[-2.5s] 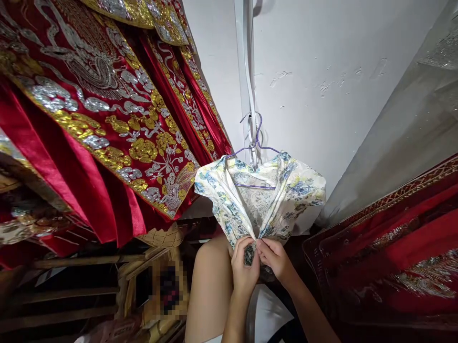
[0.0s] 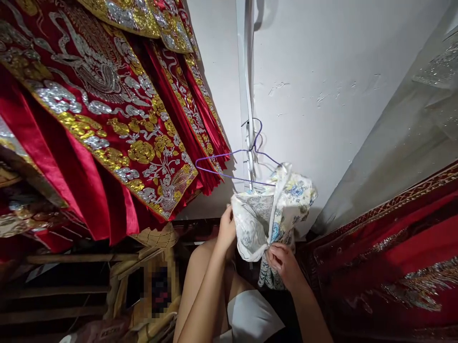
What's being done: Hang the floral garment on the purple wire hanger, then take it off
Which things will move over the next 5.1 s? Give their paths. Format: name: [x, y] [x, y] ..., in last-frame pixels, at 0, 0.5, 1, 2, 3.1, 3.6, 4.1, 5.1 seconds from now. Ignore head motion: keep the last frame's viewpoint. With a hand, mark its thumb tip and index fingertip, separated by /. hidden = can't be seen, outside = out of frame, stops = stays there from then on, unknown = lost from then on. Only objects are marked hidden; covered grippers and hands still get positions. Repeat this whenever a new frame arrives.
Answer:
white floral garment: [273, 217] [269, 249] [266, 255] [265, 218] hidden hidden [258, 206] [207, 277]
left hand: [243, 212]/[240, 213] [276, 238]/[280, 237] unknown
right hand: [270, 246]/[275, 264] [270, 224]/[260, 225] [263, 243]/[270, 238] [293, 181]/[291, 183] unknown

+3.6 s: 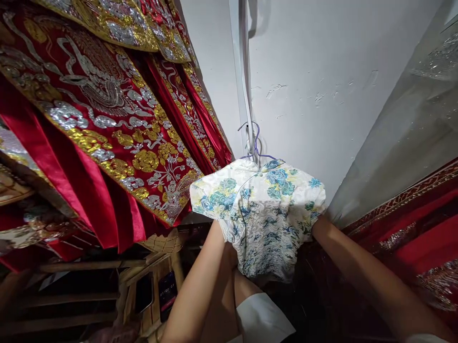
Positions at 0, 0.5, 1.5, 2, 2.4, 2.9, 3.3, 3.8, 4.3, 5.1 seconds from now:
white floral garment: hidden [262, 208] [213, 281] [243, 210] [242, 219] [241, 216] [242, 213] [253, 208] [255, 214] [249, 200]
purple wire hanger: [256, 159] [256, 159] hidden hidden [248, 171] stops

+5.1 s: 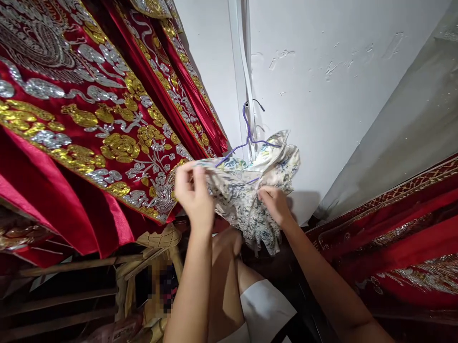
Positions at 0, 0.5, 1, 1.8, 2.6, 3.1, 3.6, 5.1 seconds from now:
white floral garment: [250, 191] [256, 206] [262, 232] [249, 222] [267, 208] [279, 205] [270, 210] [257, 204]
purple wire hanger: [247, 157] [247, 157] [247, 157] [247, 157] [247, 157] [247, 157] [247, 157] [275, 157]
left hand: [199, 168]/[203, 170] [213, 217]/[214, 220] [284, 255]/[292, 254] [213, 226]/[210, 231] [209, 182]/[218, 168] [204, 159]/[196, 162] [208, 168]/[208, 166] [210, 210]/[234, 209]
right hand: [258, 193]/[263, 202] [266, 236]/[269, 248] unknown

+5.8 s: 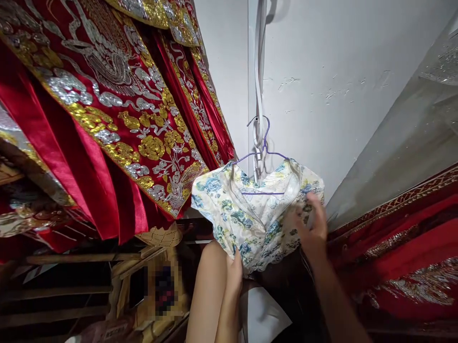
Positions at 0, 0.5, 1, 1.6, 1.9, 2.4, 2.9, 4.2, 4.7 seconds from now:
white floral garment: [256, 214] [254, 217] [263, 205] [269, 209] [271, 208] [270, 195] [265, 210] [271, 247] [259, 230]
left hand: [236, 245]/[230, 238] [240, 252]/[236, 242] [262, 250]/[257, 245] [281, 255]/[281, 262] [271, 232]/[269, 224] [246, 173]/[245, 177] unknown
right hand: [290, 217]/[297, 201] [265, 235]/[268, 253] [257, 244]/[255, 258] [273, 169]/[270, 180] [272, 177]/[268, 191] [265, 197]/[267, 211] [273, 235]/[274, 251] [278, 209]/[264, 199] [289, 196]/[280, 190]

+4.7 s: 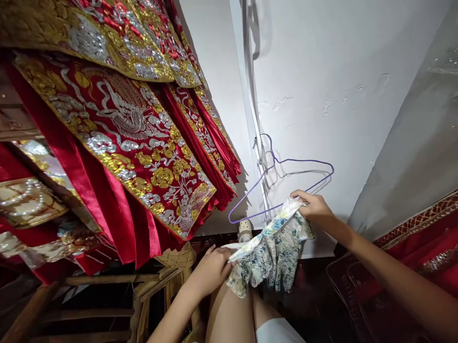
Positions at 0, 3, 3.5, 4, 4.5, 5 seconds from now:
white floral garment: [272, 248] [278, 268] [259, 231] [268, 230] [272, 226] [287, 222]
purple wire hanger: [281, 183] [259, 228] [260, 209] [262, 183] stops
left hand: [231, 263]/[236, 265] [257, 200]/[263, 201] unknown
right hand: [300, 209]/[290, 203] [369, 315]/[303, 243] [342, 282]/[316, 271] [287, 266]/[293, 276] [309, 256]/[313, 271] [278, 259]/[283, 276]

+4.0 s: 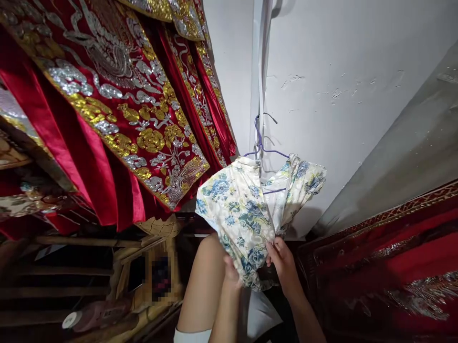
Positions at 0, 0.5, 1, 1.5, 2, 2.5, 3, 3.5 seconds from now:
white floral garment: [254, 212] [257, 209] [273, 206] [266, 210] [261, 196] [249, 211] [269, 228] [279, 254]
left hand: [257, 247]/[259, 240] [243, 244]/[234, 236] [262, 249]/[263, 254] [257, 232]/[258, 232] [228, 165]/[229, 169] [201, 220]/[204, 221] [279, 249]/[287, 247] [262, 263]/[246, 264]
right hand: [267, 244]/[270, 252] [287, 237]/[288, 249] [259, 237]/[261, 251] [263, 178]/[262, 187] [260, 193]/[262, 203] [263, 235]/[264, 249] [274, 217]/[260, 230] [279, 233]/[283, 239]

